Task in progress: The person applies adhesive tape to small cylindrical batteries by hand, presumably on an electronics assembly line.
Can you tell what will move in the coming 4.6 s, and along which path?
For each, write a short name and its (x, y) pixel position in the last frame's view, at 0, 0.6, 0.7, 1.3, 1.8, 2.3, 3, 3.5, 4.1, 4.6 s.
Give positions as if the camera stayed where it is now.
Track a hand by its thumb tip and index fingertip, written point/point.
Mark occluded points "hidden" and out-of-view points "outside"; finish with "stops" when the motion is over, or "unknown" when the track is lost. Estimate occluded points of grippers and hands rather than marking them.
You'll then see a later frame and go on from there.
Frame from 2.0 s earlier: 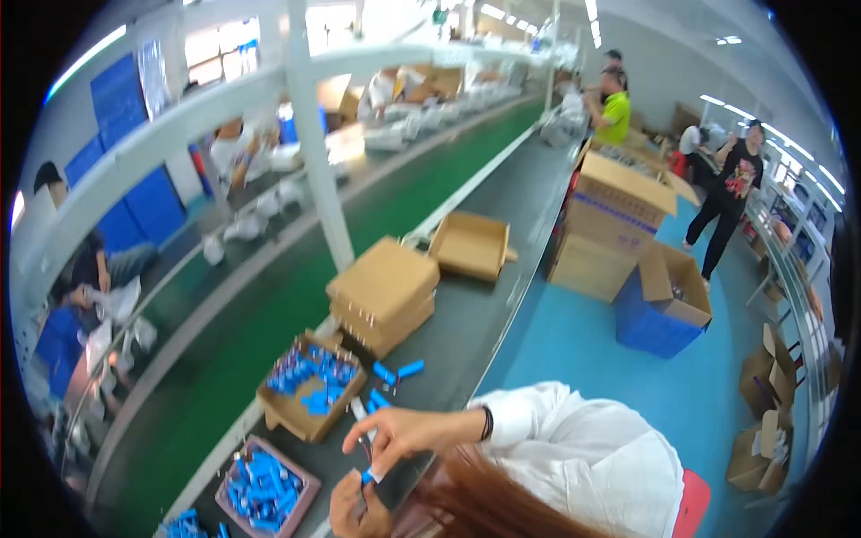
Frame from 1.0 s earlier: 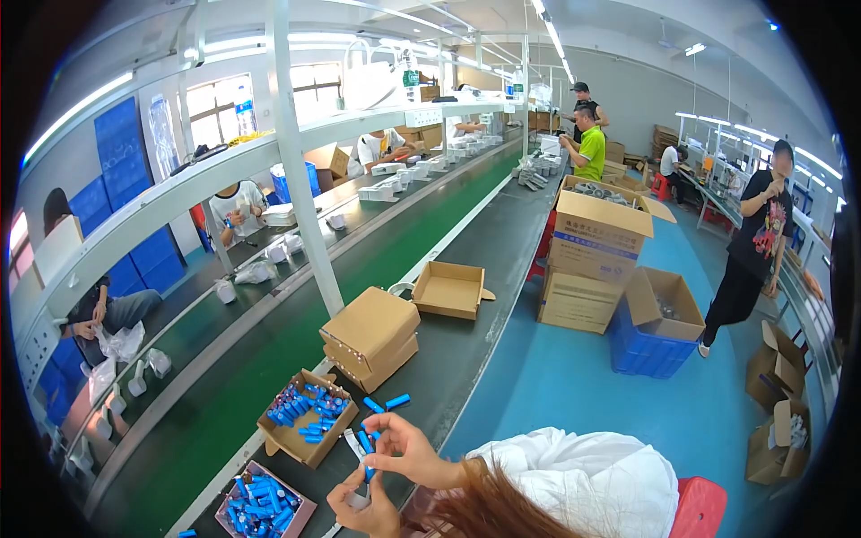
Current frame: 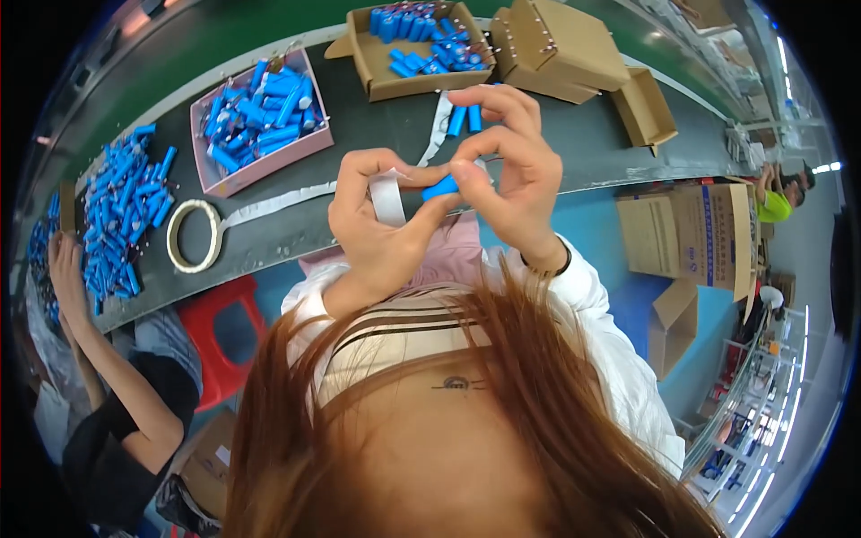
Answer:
blue cylindrical battery with wires: (443, 188) (439, 192) (435, 189) (417, 162) (332, 136) hidden hidden hidden hidden hidden
short strip of white tape: (386, 198) (371, 188) (371, 186) (367, 167) (286, 168) (213, 160) (368, 185) (385, 178) (402, 176) (383, 183)
left hand: (452, 193)/(400, 168) (442, 210)/(383, 162) (441, 205)/(383, 159) (408, 177)/(378, 147) (338, 153)/(294, 146) (243, 126)/(213, 133) (405, 184)/(392, 145) (410, 182)/(401, 176) (395, 182)/(396, 187) (403, 196)/(394, 199)
right hand: (457, 172)/(463, 161) (454, 184)/(443, 171) (442, 180)/(439, 170) (432, 144)/(412, 129) (354, 136)/(346, 109) (378, 155)/(373, 121) (394, 156)/(392, 112) (423, 173)/(423, 135) (432, 164)/(421, 122) (420, 183)/(419, 179)

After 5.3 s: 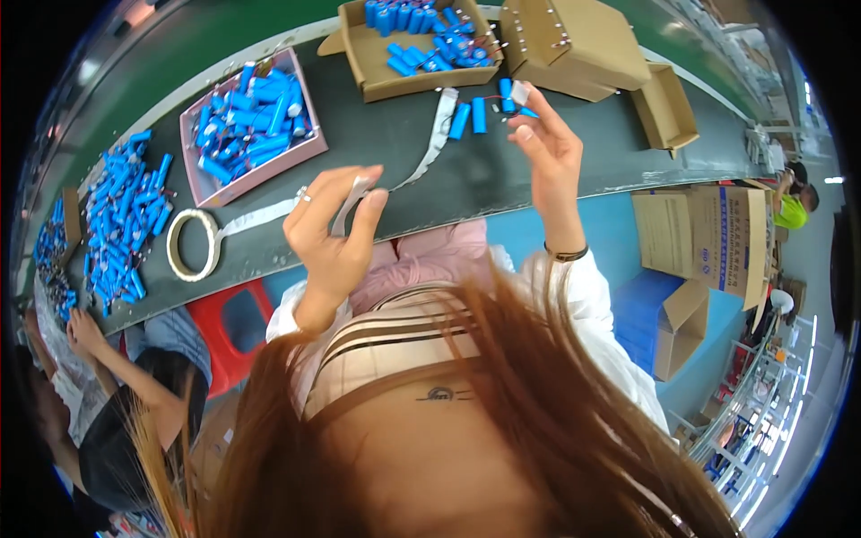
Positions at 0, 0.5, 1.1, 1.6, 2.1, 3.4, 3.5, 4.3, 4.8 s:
blue cylindrical battery with wires: (527, 112) (542, 124) (459, 179) (419, 209) (406, 235) (405, 235) (406, 236) (395, 222) (391, 232)
short strip of white tape: (348, 206) (407, 208) (404, 171) (353, 217) (339, 261) (355, 275) (356, 274) (348, 255) (330, 229)
small piece of white tape: (519, 93) (517, 113) (513, 143) (459, 196) (435, 222) (428, 228) (428, 228) (402, 210) (401, 224)
left hand: (378, 189)/(372, 178) (425, 206)/(429, 192) (462, 187)/(413, 131) (427, 212)/(353, 164) (415, 232)/(325, 209) (404, 228)/(361, 229) (406, 232)/(361, 226) (397, 228)/(352, 207) (401, 234)/(330, 181)
right hand: (518, 129)/(520, 90) (541, 128)/(567, 87) (453, 187)/(526, 139) (467, 197)/(459, 175) (446, 217)/(442, 131) (437, 229)/(429, 166) (438, 230)/(430, 167) (401, 209)/(401, 156) (393, 233)/(379, 210)

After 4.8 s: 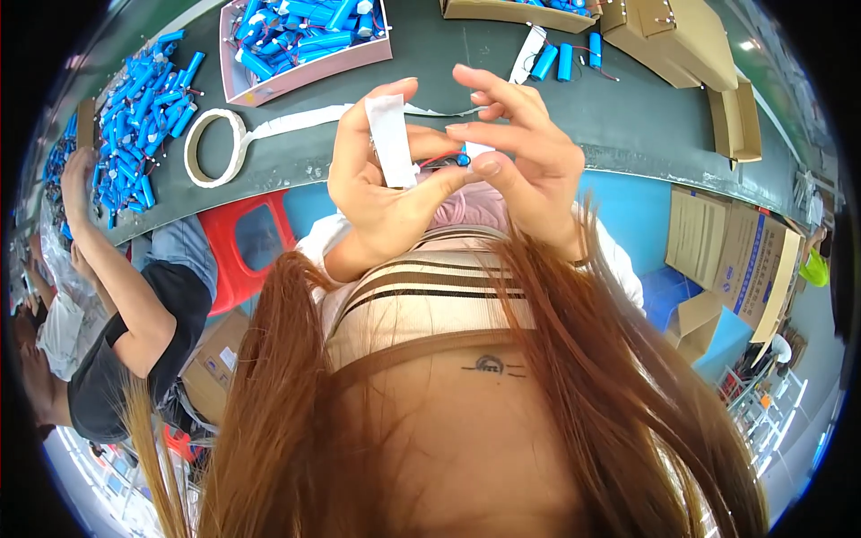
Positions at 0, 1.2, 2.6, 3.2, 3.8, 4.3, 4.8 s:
blue cylindrical battery with wires: (464, 157) (469, 166) (497, 170) (485, 164) (473, 156) (459, 159) (428, 136)
short strip of white tape: (390, 140) (395, 141) (420, 132) (419, 129) (404, 126) (392, 132) (347, 123)
small piece of white tape: (478, 151) (481, 160) hidden hidden (488, 145) (473, 149) (428, 124)
left hand: (473, 163)/(402, 85) (478, 179)/(415, 93) (492, 190)/(444, 84) (491, 183)/(448, 84) (479, 174)/(423, 80) (466, 171)/(412, 86) (442, 149)/(358, 67)
right hand: (467, 159)/(455, 129) (483, 174)/(462, 149) (500, 180)/(505, 153) (493, 164)/(493, 146) (483, 152)/(476, 132) (466, 159)/(443, 145) (440, 140)/(402, 90)

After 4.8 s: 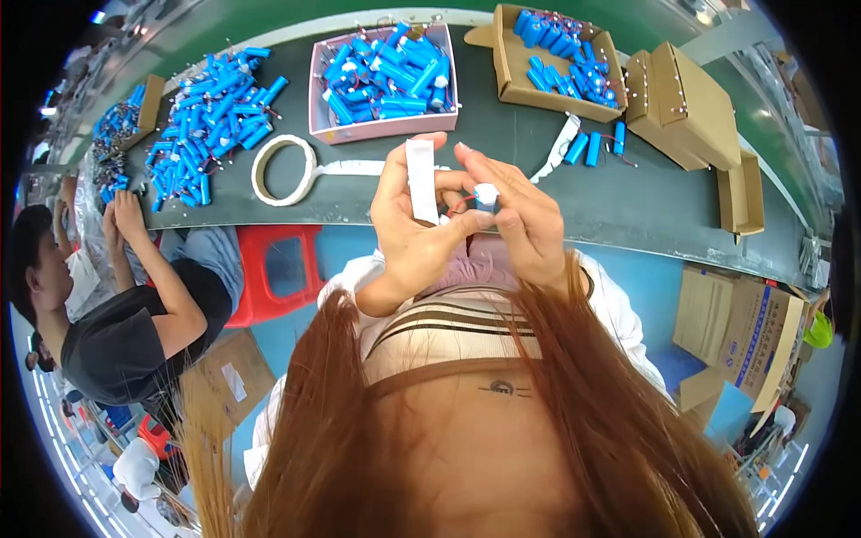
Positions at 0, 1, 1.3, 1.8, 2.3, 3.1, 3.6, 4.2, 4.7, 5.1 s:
blue cylindrical battery with wires: (484, 203) (449, 170) (422, 133) hidden hidden hidden hidden hidden hidden hidden
short strip of white tape: (422, 180) (386, 145) (372, 122) (322, 112) (407, 140) (449, 153) (464, 164) (468, 166) (464, 185) (479, 176)
small piece of white tape: (486, 194) (422, 147) (412, 121) hidden hidden hidden hidden hidden hidden hidden
left hand: (492, 215)/(438, 137) (453, 172)/(399, 99) (438, 139)/(378, 81) (350, 99)/(338, 91) (413, 155)/(416, 113) (437, 170)/(431, 134) (444, 170)/(439, 172) (453, 166)/(442, 138) (487, 175)/(487, 170) (518, 156)/(514, 159)
right hand: (494, 208)/(471, 164) (446, 189)/(433, 143) (447, 170)/(440, 128) (485, 167)/(477, 138) (424, 137)/(407, 90) (475, 156)/(473, 116) (527, 139)/(512, 95) (497, 165)/(499, 163) (521, 174)/(522, 165) (527, 166)/(521, 161)

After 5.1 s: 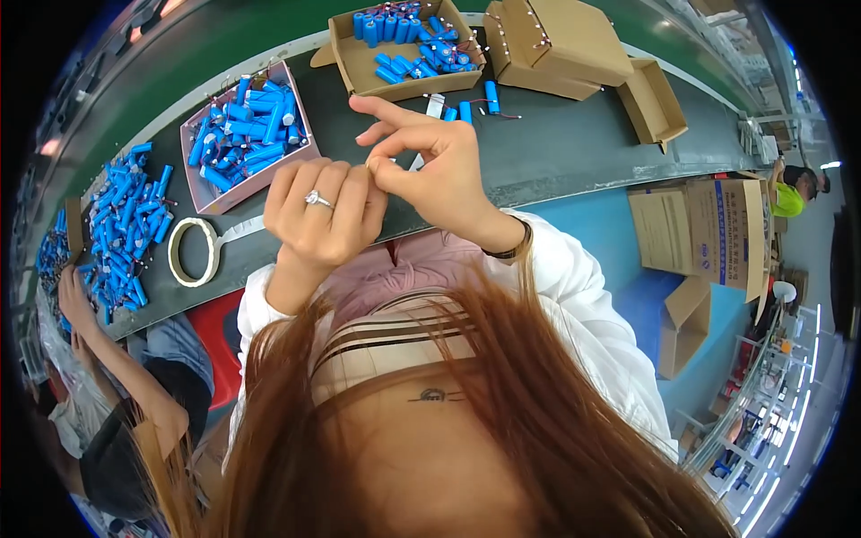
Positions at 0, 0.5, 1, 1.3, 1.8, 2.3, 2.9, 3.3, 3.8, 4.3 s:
blue cylindrical battery with wires: (491, 97) (491, 97) (502, 104) (498, 140) (433, 230) (397, 216) (373, 236) (367, 238) (369, 237) (377, 240)
short strip of white tape: (328, 199) (347, 182) (362, 168) (401, 137) (394, 170) (336, 181) (299, 233) (301, 241) (308, 243) (310, 234)
small piece of white tape: hidden (519, 71) (532, 81) (542, 90) (448, 167) (460, 189) (409, 215) (397, 229) stops
left hand: (362, 164)/(356, 169) (328, 171)/(303, 151) (390, 178)/(376, 153) (426, 161)/(413, 122) (427, 221)/(406, 152) (406, 236)/(348, 160) (386, 248)/(294, 219) (382, 246)/(291, 232) (380, 238)/(289, 232) (380, 243)/(301, 239)
right hand: (378, 169)/(371, 165) (501, 106)/(521, 67) (509, 117)/(531, 66) (523, 148)/(544, 83) (459, 218)/(428, 155) (464, 201)/(455, 171) (419, 230)/(398, 196) (404, 240)/(395, 136) (403, 242)/(396, 148) (401, 246)/(375, 179)

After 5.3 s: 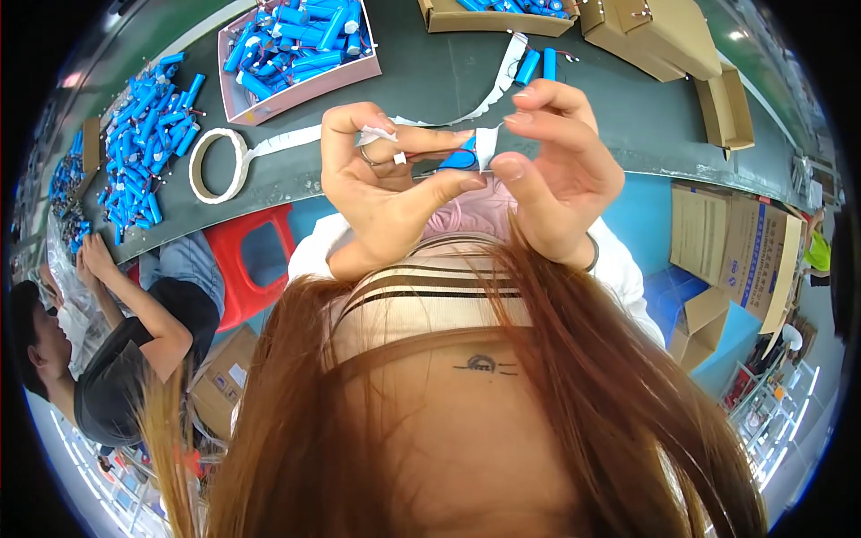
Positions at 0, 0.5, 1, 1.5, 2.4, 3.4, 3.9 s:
blue cylindrical battery with wires: (461, 156) (456, 158) (459, 184) (442, 133) (418, 89) hidden hidden
short strip of white tape: (375, 134) (375, 152) (386, 156) (375, 114) (349, 82) (214, 54) (419, 103)
small piece of white tape: (486, 147) (484, 140) (464, 133) (445, 127) (415, 76) hidden hidden
left hand: (475, 176)/(385, 121) (464, 169)/(382, 139) (467, 191)/(394, 144) (456, 148)/(387, 112) (430, 105)/(377, 69) (267, 47)/(216, 49) (416, 94)/(420, 69)
right hand: (489, 159)/(514, 118) (483, 155)/(509, 115) (479, 186)/(449, 145) (467, 132)/(413, 94) (413, 121)/(437, 61) (420, 112)/(418, 72) (455, 92)/(445, 59)

